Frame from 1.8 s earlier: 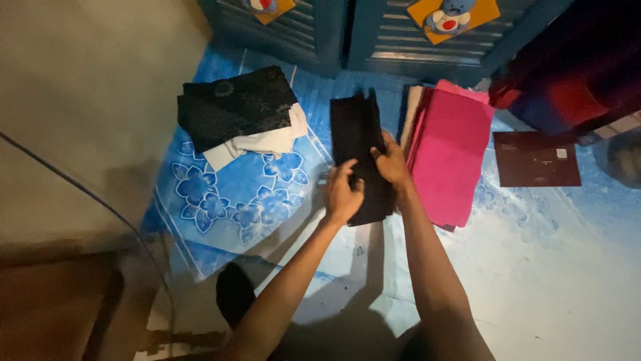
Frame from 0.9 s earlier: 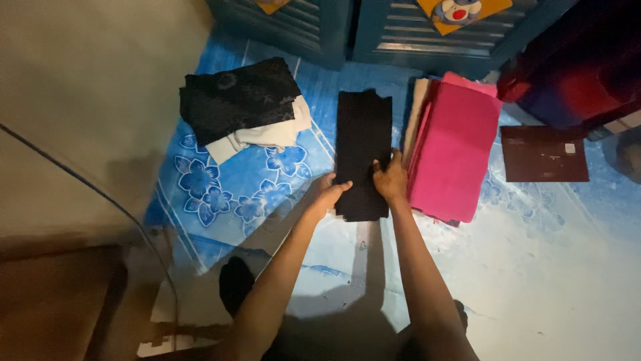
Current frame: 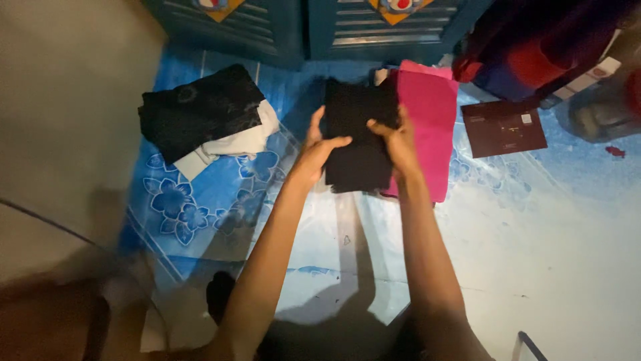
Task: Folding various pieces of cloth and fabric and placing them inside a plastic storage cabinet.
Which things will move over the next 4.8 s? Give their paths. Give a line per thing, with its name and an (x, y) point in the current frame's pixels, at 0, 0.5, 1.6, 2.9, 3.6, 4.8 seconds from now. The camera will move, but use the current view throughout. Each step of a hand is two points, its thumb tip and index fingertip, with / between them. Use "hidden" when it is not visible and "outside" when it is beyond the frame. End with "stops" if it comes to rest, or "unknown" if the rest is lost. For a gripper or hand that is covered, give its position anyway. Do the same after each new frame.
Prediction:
plain black cloth: (361, 135) (459, 122) (457, 93) (384, 73) stops
dark patterned batik cloth: (200, 111) (200, 111) (200, 111) (224, 88) (216, 65) (329, 160)
left hand: (349, 141)/(327, 105) (418, 159)/(402, 123) (419, 176)/(408, 134) (242, 114)/(233, 82) (203, 66)/(198, 52) (300, 142)/(294, 146)
right hand: (369, 126)/(381, 104) (445, 133)/(460, 116) (410, 118)/(429, 94) (402, 117)/(408, 104) (351, 125)/(349, 112) (344, 154)/(356, 143)

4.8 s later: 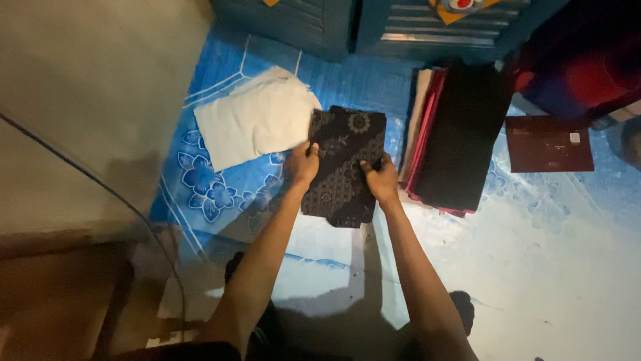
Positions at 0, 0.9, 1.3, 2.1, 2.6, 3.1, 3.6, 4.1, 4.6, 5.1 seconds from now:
dark patterned batik cloth: (344, 163) (378, 165) (385, 161) (376, 165) (376, 171) (376, 172) (349, 161) (338, 166) (332, 162) (336, 160)
left hand: (317, 144)/(310, 146) (437, 180)/(434, 143) (378, 164)/(370, 137) (368, 156)/(360, 145) (364, 153)/(356, 151) (367, 162)/(362, 155) (361, 153)/(363, 144) (320, 136)/(314, 140) (317, 135)/(307, 126) (334, 149)/(334, 128)
right hand: (363, 161)/(375, 151) (424, 169)/(410, 148) (436, 179)/(426, 159) (427, 190)/(417, 172) (418, 192)/(407, 175) (411, 184)/(400, 169) (390, 149)/(385, 144) (323, 160)/(341, 142) (320, 169)/(335, 146) (320, 175)/(336, 148)

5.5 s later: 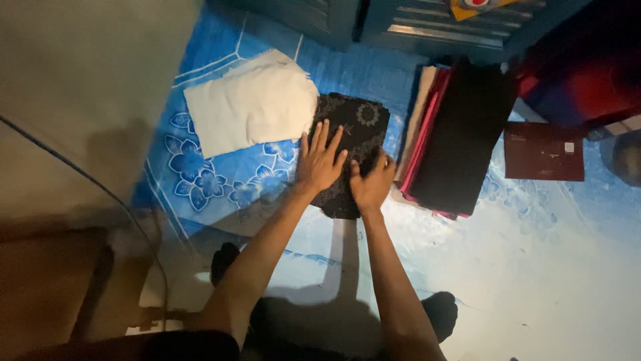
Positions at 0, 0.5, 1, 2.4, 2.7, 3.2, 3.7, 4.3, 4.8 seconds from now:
dark patterned batik cloth: (348, 152) (369, 120) (376, 107) (370, 106) stops
plain white cloth: (251, 106) (251, 106) (251, 106) (261, 100) (267, 102) (277, 102) (292, 90) (359, 115) (362, 124)
cream fringed cloth: (264, 57) (264, 57) (264, 57) (269, 43) (292, 51) (295, 48) (323, 56) (392, 70) (396, 65)
left hand: (345, 150)/(339, 124) (360, 150)/(353, 121) (364, 164)/(369, 131) (250, 76)/(252, 71) (320, 101)/(309, 87) (229, 91)/(197, 76) (287, 72)/(276, 59) (400, 150)/(403, 131) (317, 119)/(319, 129)
right hand: (350, 161)/(380, 143) (381, 135)/(401, 123) (372, 137)/(392, 115) (377, 137)/(394, 113) (372, 139)/(392, 113) (370, 138)/(389, 114) (371, 133)/(389, 113) (417, 136)/(410, 130) (398, 129)/(405, 114)

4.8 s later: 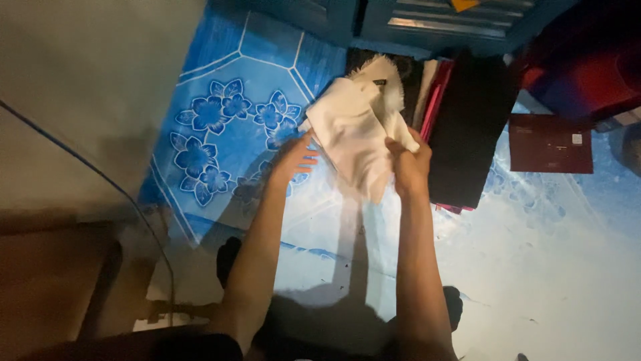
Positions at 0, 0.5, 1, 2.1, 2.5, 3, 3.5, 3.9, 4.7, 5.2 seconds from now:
plain white cloth: (353, 135) (297, 128) (272, 129) (292, 108) (276, 135) (278, 135) (329, 125) (350, 112) (348, 117) (318, 141)
cream fringed cloth: (386, 82) (326, 86) (301, 110) (242, 118) stops
left hand: (310, 132)/(312, 142) (263, 114)/(273, 103) (256, 132)/(248, 139) (280, 100)/(273, 83) (246, 132)/(250, 128) (278, 150)/(269, 143) (358, 138)/(357, 131) (274, 126)/(259, 110) (324, 127)/(339, 128) (285, 92)/(295, 90)
right hand: (387, 141)/(394, 128) (319, 110)/(325, 89) (309, 169)/(318, 155) (318, 165)/(319, 153) (319, 151)/(327, 145) (314, 147)/(327, 135) (357, 127)/(342, 132) (383, 137)/(378, 134) (362, 124)/(364, 114) (335, 161)/(338, 156)

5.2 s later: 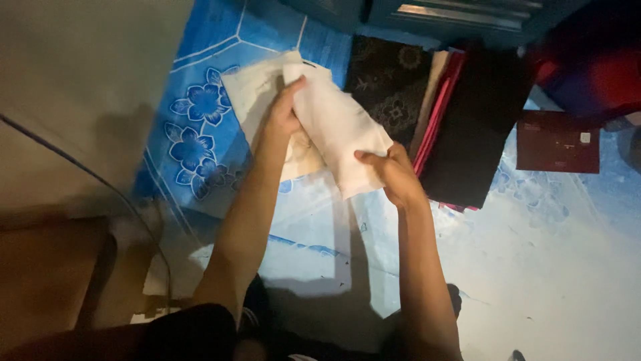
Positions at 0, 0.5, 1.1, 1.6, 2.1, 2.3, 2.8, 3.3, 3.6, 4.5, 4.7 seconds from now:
plain white cloth: (339, 130) (326, 145) (323, 145) (332, 142) (394, 139) (456, 113) (501, 123) (491, 112) (478, 125) stops
left hand: (301, 74)/(311, 72) (303, 113)/(306, 117) (305, 124)/(305, 133) (321, 140)/(320, 130) (374, 127)/(371, 89) (435, 99)/(429, 49) (457, 155)/(454, 110) (455, 152)/(445, 114) (392, 114)/(389, 104) (261, 119)/(252, 120) (261, 114)/(252, 114)
right hand: (358, 153)/(361, 147) (351, 169)/(352, 168) (349, 160)/(352, 176) (355, 146)/(351, 146) (426, 121)/(415, 121) (501, 96)/(488, 96) (503, 159)/(497, 166) (501, 140)/(511, 145) (514, 139)/(536, 135) (311, 122)/(324, 108) (315, 110)/(324, 109)

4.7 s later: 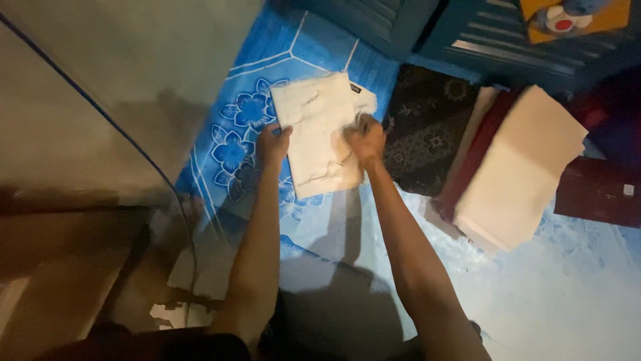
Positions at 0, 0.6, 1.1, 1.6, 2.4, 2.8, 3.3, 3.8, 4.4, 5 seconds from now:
cream fringed cloth: (320, 132) (320, 136) (309, 135) (310, 135) (340, 122) (340, 125) (341, 124) (398, 101) (554, 149) (537, 155)
left hand: (291, 127)/(281, 126) (289, 121)/(285, 119) (284, 120)/(281, 117) (290, 130)/(277, 117) (333, 120)/(320, 103) (336, 127)/(318, 105) (337, 117)/(330, 110) (395, 104)/(389, 82) (532, 150)/(541, 111) (502, 162)/(484, 139)
right hand: (348, 129)/(356, 129) (358, 113)/(369, 104) (322, 145)/(316, 129) (322, 175)/(324, 155) (358, 165)/(363, 160) (359, 175)/(369, 163) (345, 171)/(348, 156) (401, 134)/(412, 120) (562, 167)/(583, 158) (537, 165)/(560, 156)

